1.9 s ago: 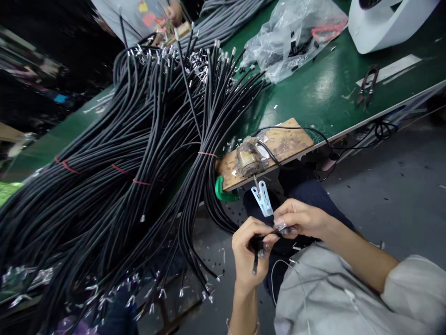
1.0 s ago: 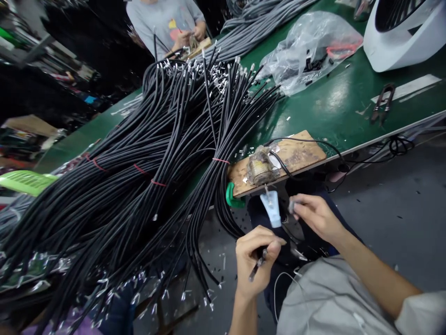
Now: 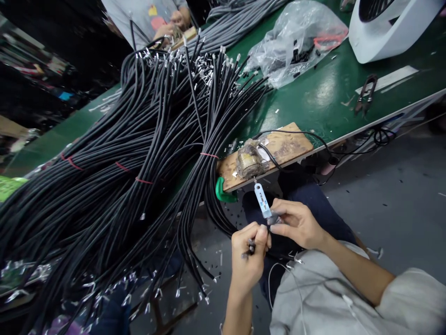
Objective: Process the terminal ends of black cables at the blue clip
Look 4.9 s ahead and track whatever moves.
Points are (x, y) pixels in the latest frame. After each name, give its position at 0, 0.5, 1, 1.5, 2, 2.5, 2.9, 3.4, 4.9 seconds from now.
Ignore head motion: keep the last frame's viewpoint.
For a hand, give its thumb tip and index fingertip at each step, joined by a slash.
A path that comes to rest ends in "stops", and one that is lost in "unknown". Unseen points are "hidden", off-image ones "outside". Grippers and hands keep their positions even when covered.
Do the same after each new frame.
left hand: (265, 227)/(268, 253) (274, 230)/(273, 244) (274, 232)/(272, 238) (269, 224)/(268, 229) (272, 235)/(274, 239) (270, 231)/(272, 228) (268, 227)/(273, 238) (275, 231)/(274, 249) (271, 234)/(271, 235)
right hand: (272, 232)/(269, 224) (269, 219)/(276, 223) (270, 211)/(275, 216) (259, 188)/(261, 203) (282, 197)/(281, 205) (274, 218)/(274, 226) (273, 217)/(274, 224) (276, 223)/(281, 228) (281, 194)/(271, 201)

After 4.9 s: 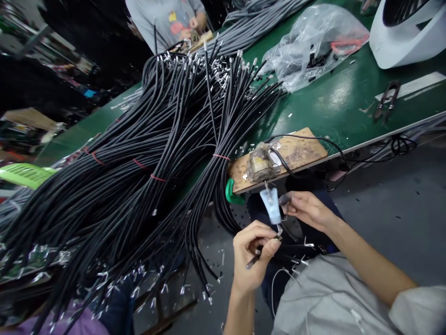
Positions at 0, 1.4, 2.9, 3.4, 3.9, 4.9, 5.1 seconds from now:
left hand: (279, 241)/(279, 241) (273, 239)/(278, 241) (270, 240)/(269, 242) (272, 233)/(273, 234) (277, 234)/(280, 238) (274, 230)/(278, 248) (274, 232)/(279, 235)
right hand: (291, 200)/(280, 206) (280, 191)/(259, 209) (273, 234)/(275, 235) (277, 225)/(276, 236) (285, 218)/(286, 216) (277, 227)/(278, 225) (277, 218)/(281, 225)

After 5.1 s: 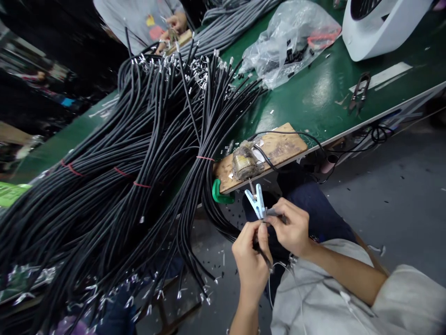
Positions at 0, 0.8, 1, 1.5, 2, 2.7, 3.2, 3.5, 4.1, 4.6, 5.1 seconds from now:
left hand: (264, 227)/(269, 229) (263, 230)/(257, 240) (264, 223)/(259, 234) (269, 234)/(271, 236) (261, 226)/(268, 238) (265, 233)/(271, 256) (269, 228)/(274, 236) (271, 231)/(269, 238) (263, 224)/(259, 233) (267, 243)/(268, 240) (220, 258)/(228, 252)
right hand: (265, 214)/(270, 220) (256, 186)/(250, 203) (258, 186)/(252, 206) (274, 221)/(277, 220) (270, 220)/(267, 229) (265, 224)/(267, 223) (269, 221)/(271, 224) (267, 215)/(272, 217) (255, 188)/(256, 202) (276, 194)/(271, 205) (272, 244)/(267, 233)

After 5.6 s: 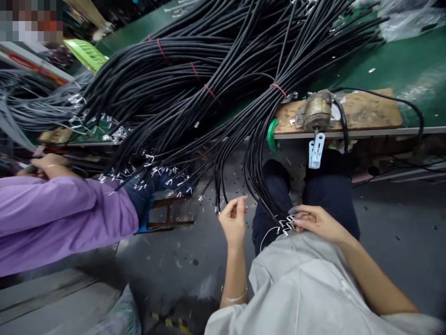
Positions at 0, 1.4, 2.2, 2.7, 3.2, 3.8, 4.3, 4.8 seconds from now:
bundle of black cables tied with a red band: (278, 90) (274, 94) (402, 186) (292, 121) (255, 99) (268, 96) (251, 86) (238, 122)
left hand: (245, 199)/(249, 198) (288, 97)/(282, 75) (306, 235)/(336, 191) unknown
right hand: (296, 222)/(292, 217) (317, 216)/(309, 209) (367, 207)/(348, 183) unknown

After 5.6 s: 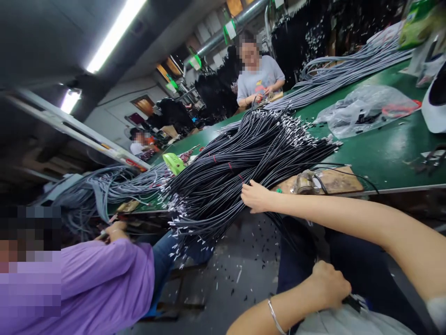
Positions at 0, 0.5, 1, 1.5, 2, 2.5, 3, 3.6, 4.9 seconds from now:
bundle of black cables tied with a red band: (255, 195) (251, 176) (252, 183) (249, 184) stops
left hand: (344, 302)/(339, 294) (342, 299)/(332, 283) (327, 288)/(323, 287) (313, 251)/(309, 259) (307, 251)/(306, 256) (308, 252)/(310, 254) (307, 244)/(307, 248) (300, 238)/(305, 252) (300, 238)/(298, 241)
right hand: (250, 211)/(248, 201) (245, 186)/(242, 176) (278, 185)/(277, 181) (311, 243)/(311, 244) (307, 226)/(311, 236) (309, 226)/(315, 241) (312, 229)/(312, 240) (311, 238)/(308, 238) (311, 197)/(299, 210)

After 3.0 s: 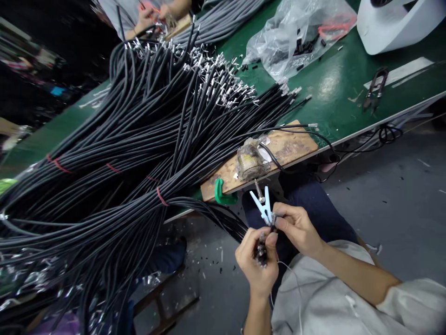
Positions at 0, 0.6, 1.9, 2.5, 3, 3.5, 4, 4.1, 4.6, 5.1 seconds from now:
left hand: (271, 233)/(272, 237) (262, 233)/(270, 246) (262, 234)/(260, 239) (267, 231)/(269, 235) (250, 233)/(264, 238) (252, 238)/(265, 232) (268, 237)/(270, 239) (267, 236)/(270, 241) (277, 234)/(275, 240) (274, 233)/(277, 244)
right hand: (273, 220)/(276, 229) (275, 231)/(271, 234) (262, 184)/(252, 204) (267, 182)/(259, 208) (284, 217)/(286, 222) (261, 239)/(258, 245) (272, 225)/(270, 236) (272, 221)/(270, 233) (281, 222)/(283, 211) (277, 223)/(278, 215)

